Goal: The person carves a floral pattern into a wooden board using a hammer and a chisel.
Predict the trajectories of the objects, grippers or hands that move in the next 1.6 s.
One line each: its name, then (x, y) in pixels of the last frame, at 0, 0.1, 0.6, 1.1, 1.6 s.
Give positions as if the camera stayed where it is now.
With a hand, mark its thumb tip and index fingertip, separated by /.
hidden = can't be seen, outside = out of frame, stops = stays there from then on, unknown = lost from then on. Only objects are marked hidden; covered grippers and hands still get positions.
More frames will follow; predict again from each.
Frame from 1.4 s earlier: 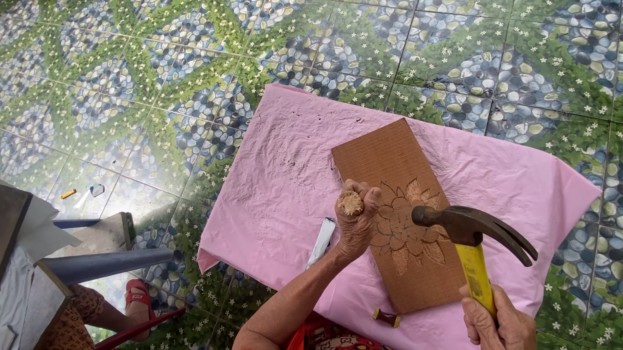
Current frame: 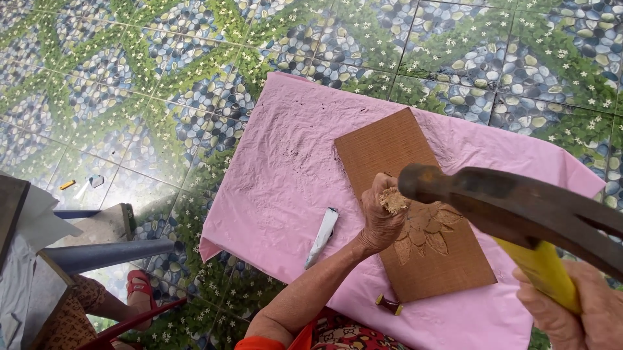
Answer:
claw hammer with yellow handle: (526, 243) (599, 255) (603, 179) (535, 216) (507, 227)
chisel with wooden handle: (392, 202) (393, 202) (397, 203) (382, 187) (351, 184)
left hand: (413, 193)/(400, 188) (411, 183)/(399, 190) (415, 183)/(403, 192) (405, 176)/(394, 182) (378, 175)/(367, 184)
right hand: (525, 288)/(538, 276) (552, 292)/(564, 318) (574, 286)/(566, 269) (535, 270)/(532, 264) (503, 279)/(493, 273)

